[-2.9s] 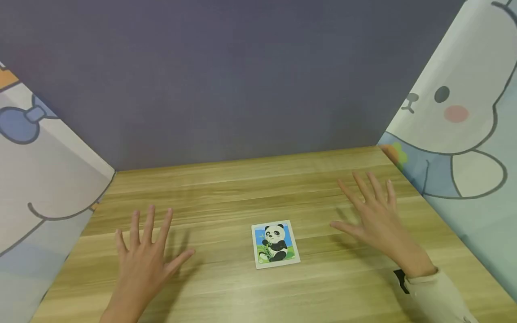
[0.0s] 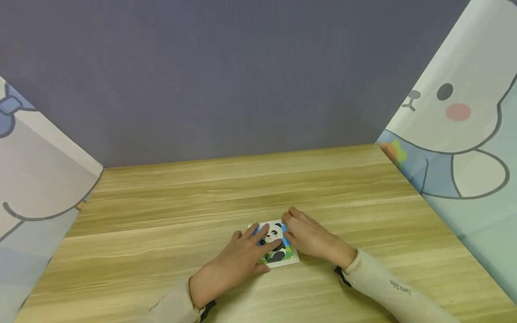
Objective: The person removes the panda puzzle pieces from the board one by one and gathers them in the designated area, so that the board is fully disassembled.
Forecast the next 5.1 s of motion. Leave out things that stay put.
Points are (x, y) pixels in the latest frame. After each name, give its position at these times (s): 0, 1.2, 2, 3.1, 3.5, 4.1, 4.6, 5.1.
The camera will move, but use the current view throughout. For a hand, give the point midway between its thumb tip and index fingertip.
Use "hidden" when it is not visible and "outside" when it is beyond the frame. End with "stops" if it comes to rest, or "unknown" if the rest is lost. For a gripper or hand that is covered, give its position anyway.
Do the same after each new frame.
blue corner puzzle piece with panda ear: (282, 229) (281, 230) (282, 229) (283, 227) (290, 219) (332, 196) (345, 197) (348, 198)
right hand: (284, 233) (283, 234) (285, 233) (281, 236) (291, 224) (336, 198) (348, 199) (349, 200)

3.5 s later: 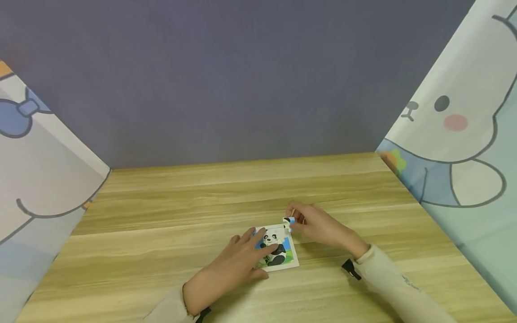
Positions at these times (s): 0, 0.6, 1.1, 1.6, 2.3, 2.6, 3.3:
blue corner puzzle piece with panda ear: (289, 222) (331, 200) (344, 202) (347, 203) (342, 202) stops
puzzle piece with panda eyes: (271, 235) (271, 235) (271, 235) (271, 235) (271, 235) (271, 235) (260, 220)
left hand: (272, 266) (261, 263) (261, 262) (262, 260) (258, 256) (254, 252) (253, 251)
right hand: (290, 227) (335, 203) (347, 204) (348, 205) (316, 204) (273, 215) (265, 227)

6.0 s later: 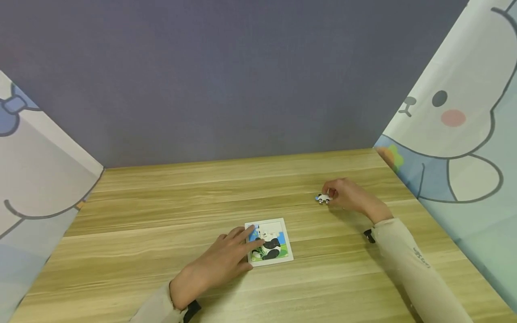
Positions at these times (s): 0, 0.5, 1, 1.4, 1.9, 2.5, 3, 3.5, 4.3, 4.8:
sky-blue corner puzzle piece: (254, 232) (254, 232) (254, 232) (254, 232) (254, 232) (253, 230) (254, 230) (253, 229) (254, 224) (272, 216)
right hand: (329, 203) (329, 205) (322, 205) (299, 209) (261, 221) (255, 232) (254, 231) (253, 232) (255, 226) (273, 218)

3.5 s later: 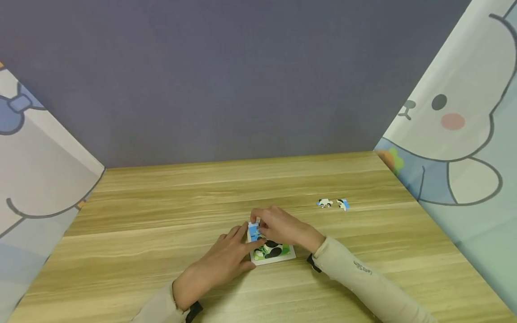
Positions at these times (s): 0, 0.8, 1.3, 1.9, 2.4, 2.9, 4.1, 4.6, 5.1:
sky-blue corner puzzle piece: (254, 230) (255, 224) (273, 216) (286, 210) (297, 202) (306, 201) (306, 206) stops
right hand: (254, 233) (256, 226) (274, 219) (289, 211) (300, 203) (308, 201) (311, 206) (282, 229) (278, 243)

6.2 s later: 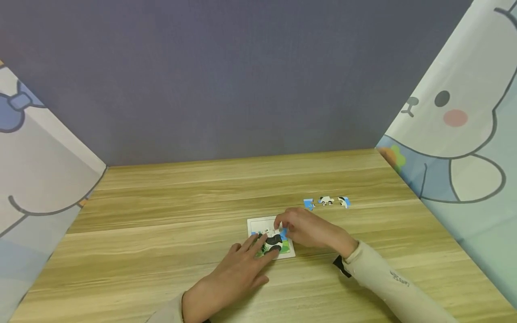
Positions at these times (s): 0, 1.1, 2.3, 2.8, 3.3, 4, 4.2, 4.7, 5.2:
blue edge puzzle piece with panda shoulder: (282, 234) (284, 229) (346, 222) (350, 221) stops
right hand: (281, 237) (292, 230) (350, 220) (355, 224) (354, 225) (355, 224) (355, 223) (340, 217) (311, 217)

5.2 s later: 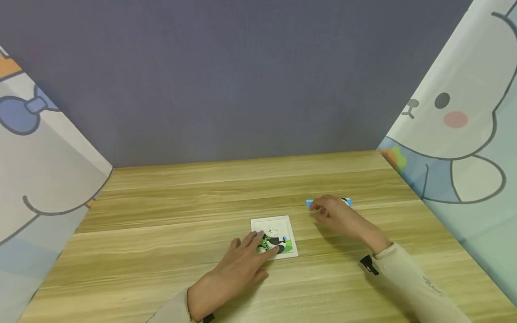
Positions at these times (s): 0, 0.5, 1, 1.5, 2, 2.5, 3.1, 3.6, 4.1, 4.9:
black-and-white puzzle piece with panda mouth: (272, 236) (272, 236) (272, 234) (272, 235) (273, 234) (273, 233) (271, 231) (288, 225) (307, 216) (328, 206)
right hand: (314, 216) (280, 225) (271, 236) (271, 237) (273, 236) (272, 234) (269, 236) (287, 226) (308, 216) (331, 206)

